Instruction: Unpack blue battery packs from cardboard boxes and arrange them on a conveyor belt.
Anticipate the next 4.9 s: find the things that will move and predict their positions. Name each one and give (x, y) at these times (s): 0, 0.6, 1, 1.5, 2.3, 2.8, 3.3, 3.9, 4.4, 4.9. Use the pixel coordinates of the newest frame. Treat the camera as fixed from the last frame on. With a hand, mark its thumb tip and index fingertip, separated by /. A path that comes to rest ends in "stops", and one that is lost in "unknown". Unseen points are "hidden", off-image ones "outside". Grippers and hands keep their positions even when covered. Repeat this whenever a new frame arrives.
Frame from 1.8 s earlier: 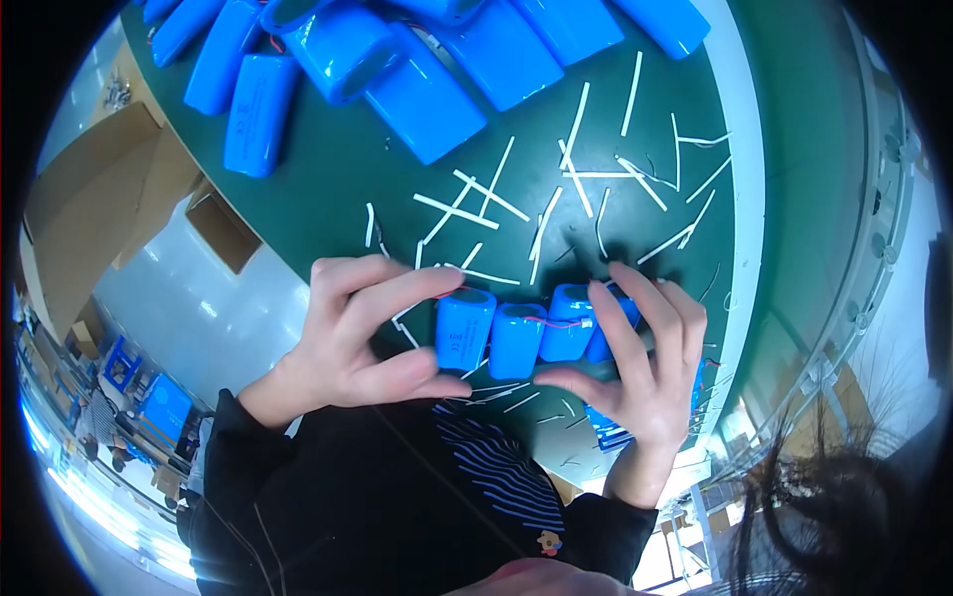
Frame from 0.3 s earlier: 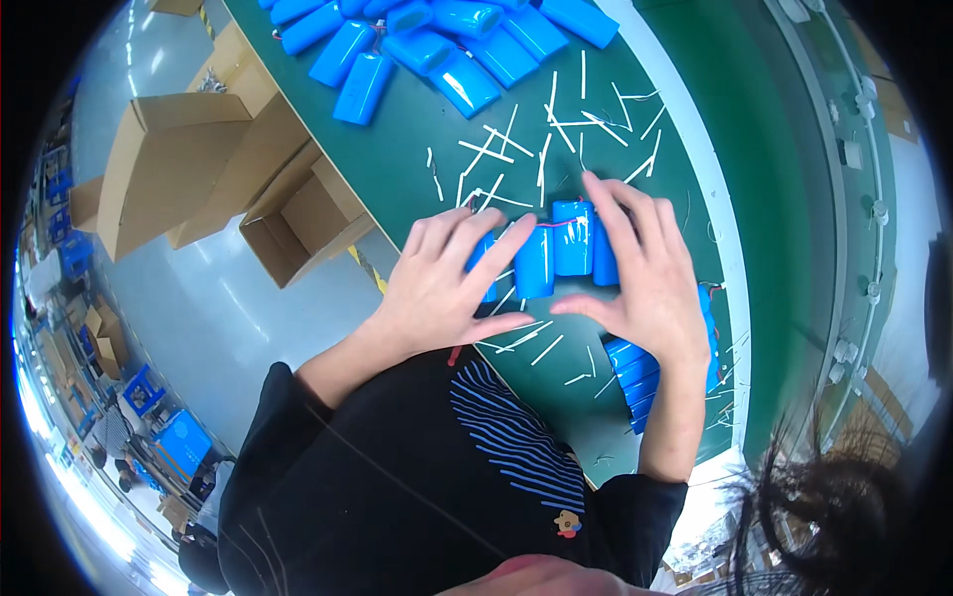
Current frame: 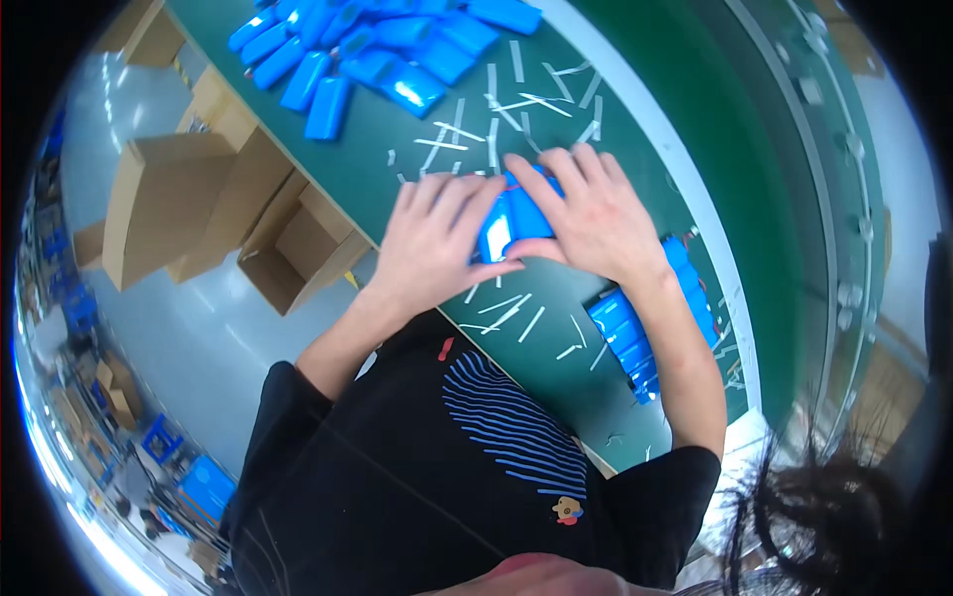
blue battery pack: (475, 238) (531, 236) (625, 229) (604, 278) hidden hidden hidden hidden hidden hidden
blue battery pack: (499, 231) (555, 223) (633, 224) (649, 232) stops
blue battery pack: (533, 209) (676, 297) (698, 357) (710, 360) stops
blue battery pack: (614, 266) (674, 342) (698, 378) (668, 395) hidden hidden hidden hidden hidden hidden
blue battery pack: hidden hidden hidden hidden hidden hidden (315, 130) (369, 190) (411, 219) (409, 220)
blue battery pack: (328, 107) (328, 107) (328, 107) (328, 107) (328, 107) (328, 107) (345, 117) (457, 184) (456, 218) (444, 220)
left hand: (515, 263)/(503, 184) (549, 266)/(574, 173) (601, 255)/(667, 208) (559, 315)/(627, 279) (591, 326)/(653, 277) (330, 119)/(318, 64) (341, 161)/(316, 87) (402, 232)/(365, 145) (442, 261)/(400, 167) (306, 78)/(285, 52)
right hand: (511, 248)/(516, 155) (620, 305)/(695, 245) (658, 364)/(715, 332) (626, 377)/(685, 356) (627, 370)/(697, 338) (495, 248)/(492, 217) (357, 149)/(354, 87) (450, 215)/(437, 144) (466, 272)/(450, 177) (469, 218)/(476, 132)

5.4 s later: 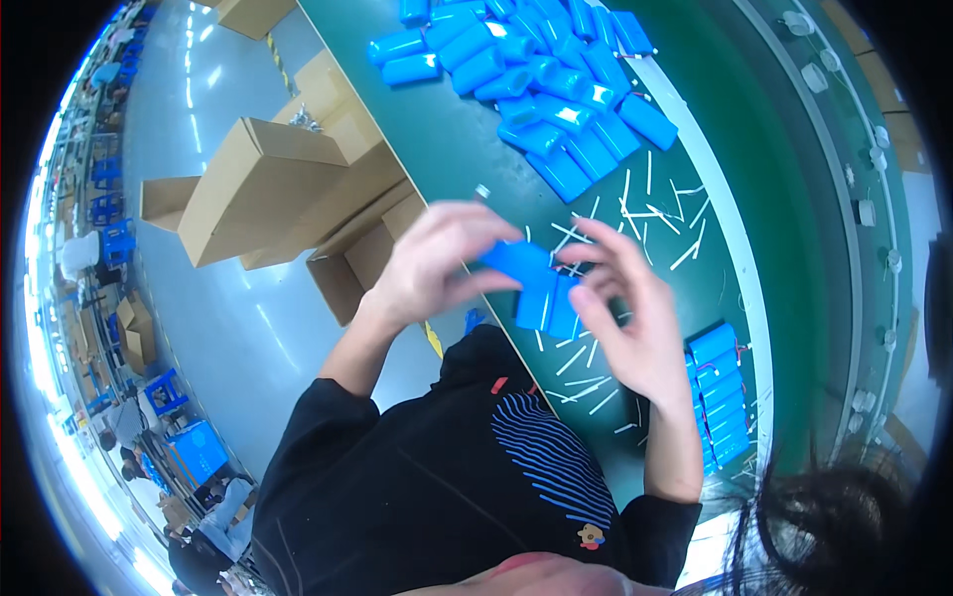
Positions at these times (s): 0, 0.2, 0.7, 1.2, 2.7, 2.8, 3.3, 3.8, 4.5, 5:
blue battery pack: (533, 304) (533, 304) (533, 304) (533, 304) (542, 313) (576, 348) (688, 294) (696, 296) (702, 305) (714, 324)
blue battery pack: (563, 308) (563, 308) (563, 308) (563, 308) (577, 323) (611, 363) (729, 459) (738, 460) stops
blue battery pack: (517, 262) (567, 297) (581, 321) (593, 318) hidden hidden (723, 467) (692, 476) hidden hidden
blue battery pack: (411, 69) (411, 69) (423, 96) (498, 217) (512, 303) (548, 331) (677, 280) (656, 359) (664, 357) (671, 355)
left hand: (506, 274)/(510, 232) (505, 245)/(501, 188) (426, 114)/(407, 72) (490, 236)/(493, 144) (537, 347)/(573, 278) (563, 370)/(612, 302) (649, 313)/(715, 288) (615, 377)/(682, 349) (639, 398)/(699, 387) (614, 220)/(655, 209)
right hand: (575, 302)/(576, 237) (571, 312)/(571, 251) (579, 339)/(607, 276) (594, 329)/(623, 274) (555, 327)/(589, 271) (574, 356)/(625, 307) (704, 455)/(745, 443) (651, 471)/(707, 455) (659, 447)/(715, 429) (679, 455)/(721, 431)

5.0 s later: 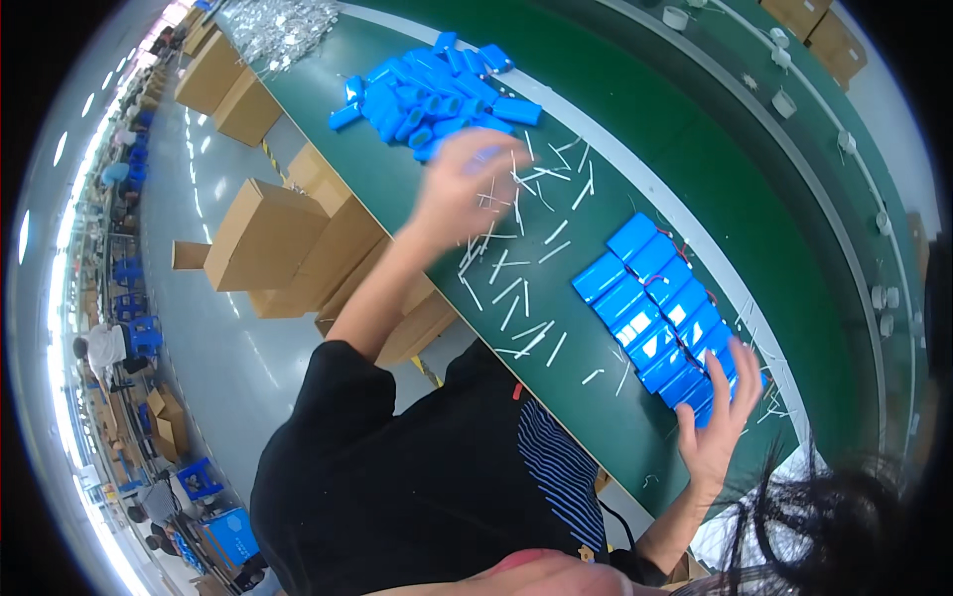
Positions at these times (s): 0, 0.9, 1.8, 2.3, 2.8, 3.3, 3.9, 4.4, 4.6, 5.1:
blue battery pack: hidden hidden hidden hidden (523, 263) (539, 276) (539, 276) (557, 312) (588, 370) (577, 369)
blue battery pack: hidden hidden hidden (567, 261) (602, 376) (576, 391) (554, 359) (560, 338) stops
blue battery pack: hidden hidden hidden (574, 310) (602, 439) (591, 431) (569, 432) (581, 428) (620, 443) (617, 450)
blue battery pack: hidden hidden hidden hidden hidden hidden hidden (589, 407) (627, 421) (627, 433)
blue battery pack: hidden hidden hidden (604, 353) (617, 463) (604, 460) (580, 471) (591, 463) (624, 475) (621, 481)
left hand: (509, 189)/(527, 163) (389, 129)/(381, 98) (387, 140)/(374, 129) (368, 148)/(363, 145) (507, 258)/(511, 242) (576, 412)/(603, 370) (576, 347)/(589, 330) (536, 322)/(560, 303) (561, 396)/(590, 394) (475, 294)/(487, 258)
right hand: (667, 393)/(703, 352) (426, 156)/(415, 138) (451, 133)/(447, 121) (591, 280)/(587, 275) (629, 414)/(609, 399) (620, 400)/(594, 396) (581, 416)/(571, 404) (589, 416)/(580, 387) (627, 431)/(617, 401) (623, 444)/(618, 415)

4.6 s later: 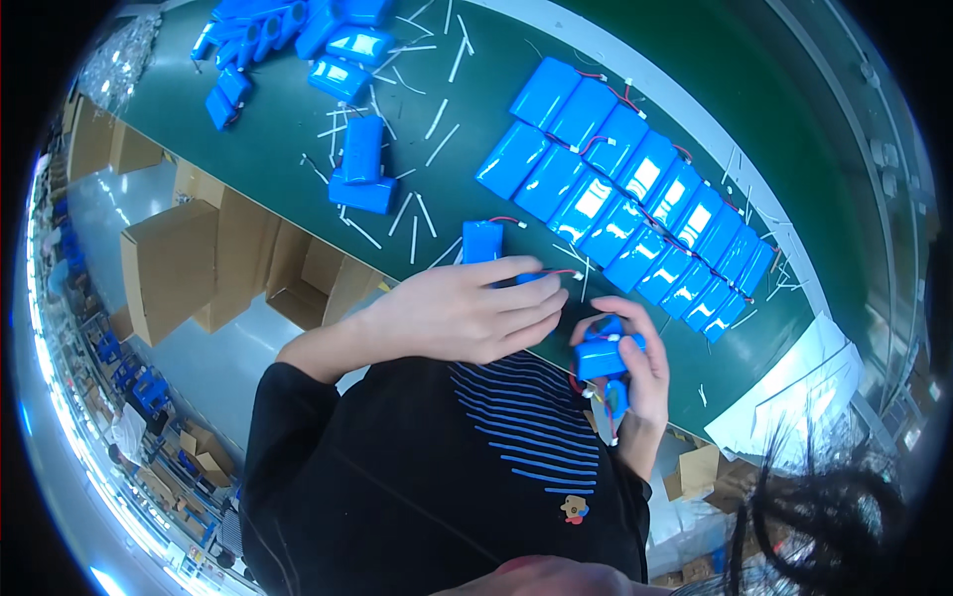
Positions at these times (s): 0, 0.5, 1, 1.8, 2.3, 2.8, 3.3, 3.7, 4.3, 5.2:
blue battery pack: (362, 192) (368, 192) (361, 204) (448, 248) stops
blue battery pack: (363, 148) (363, 148) (363, 148) (363, 148) (381, 166) (389, 208) (409, 231) stops
blue battery pack: (603, 358) (603, 363) (609, 350) (606, 348) (604, 343) (603, 343) (606, 339) (616, 362) (568, 304) (568, 294)
blue battery pack: (606, 328) (610, 341) (617, 327) (617, 325) (615, 321) (616, 322) (623, 320) (648, 363) (633, 355) (616, 327)
blue battery pack: (615, 398) (612, 403) (617, 393) (616, 389) (614, 386) (613, 386) (605, 381) (598, 391) (607, 401) (591, 388)
left hand: (515, 316)/(550, 306) (376, 223)/(368, 178) (379, 218)/(327, 176) (443, 236)/(452, 185) (401, 193)/(385, 137) (392, 246)/(376, 187) (444, 292)/(446, 221) (571, 363)/(595, 330) (566, 311)/(598, 307) (591, 294)/(613, 290)
right hand: (608, 342)/(589, 303) (608, 356)/(594, 319) (624, 338)/(607, 310) (620, 337)/(608, 307) (618, 333)/(606, 303) (617, 336)/(605, 305) (616, 338)/(617, 303) (605, 384)/(646, 339) (617, 367)/(650, 320) (600, 348)/(618, 316)

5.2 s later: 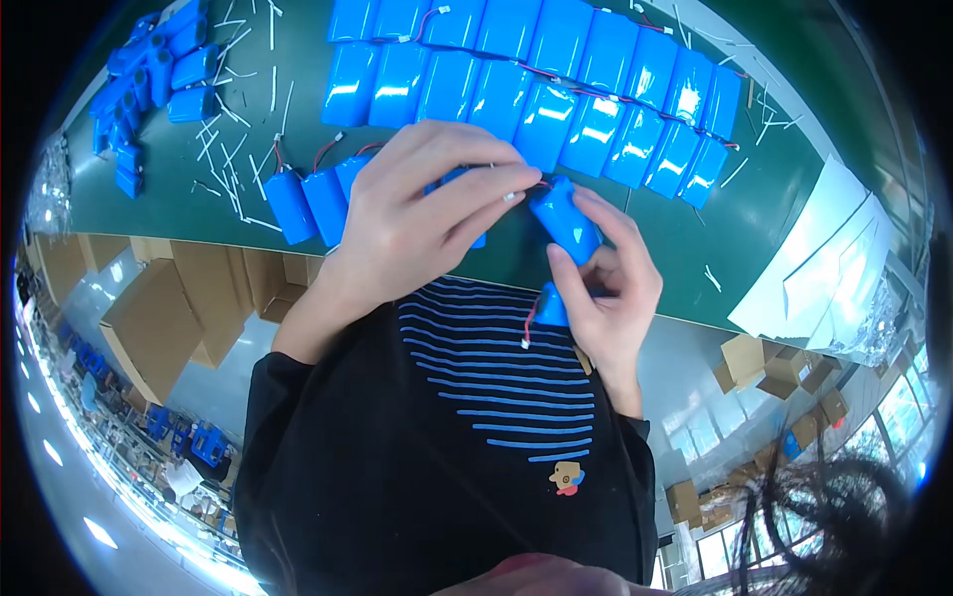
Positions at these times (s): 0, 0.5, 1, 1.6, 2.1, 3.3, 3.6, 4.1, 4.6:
blue battery pack: (328, 206) (328, 206) (328, 206) (330, 207) (345, 202) (315, 182) (308, 177) (308, 177) (333, 158)
blue battery pack: (290, 206) (290, 206) (290, 206) (298, 218) hidden (291, 157) (268, 184) (484, 251) (600, 217)
blue battery pack: (356, 176) (356, 176) (356, 176) (356, 176) (373, 198) (375, 175) stops
blue battery pack: (564, 221) (561, 234) (543, 253) (520, 229) (509, 230) (514, 203) stops
blue battery pack: (554, 304) (589, 271) (622, 246) (563, 225) (554, 236) (503, 217) (502, 216) (561, 203) (561, 203)
left hand: (507, 191)/(527, 176) (522, 271)/(541, 254) (511, 244)/(554, 225) (379, 242)/(332, 161) (413, 251)/(397, 147) (442, 240)/(460, 122) (366, 228)/(327, 121) (486, 284)/(490, 227) (476, 232)/(497, 155)
right hand: (552, 252)/(559, 207) (590, 240)/(605, 213) (612, 242)/(629, 212) (545, 268)/(568, 207) (483, 260)/(512, 180) (450, 226)/(485, 123) (446, 219)/(487, 116) (498, 300)/(530, 206) (612, 228)/(633, 201)

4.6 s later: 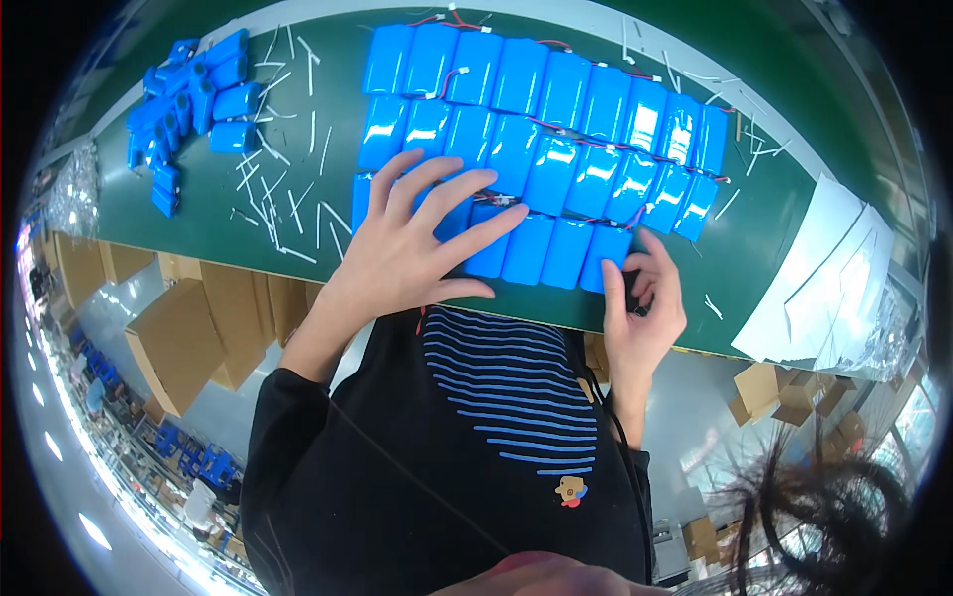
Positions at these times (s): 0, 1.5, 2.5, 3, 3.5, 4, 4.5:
blue battery pack: hidden (226, 188) (559, 256) (607, 269) (638, 277) hidden hidden
blue battery pack: (234, 137) (232, 109) (676, 288) (679, 287) (682, 286) (668, 258) (644, 268)
left hand: (493, 274)/(512, 204) (256, 188)/(190, 186) (527, 271)/(552, 198) (582, 296)/(626, 222) (618, 301)/(664, 265) (608, 288)/(639, 257) (181, 190)/(147, 183)
right hand: (617, 268)/(635, 243) (273, 94)/(268, 76) (653, 292)/(675, 262) (624, 271)/(645, 247) (662, 292)/(691, 266) (657, 274)/(685, 240) (690, 206)/(678, 177)

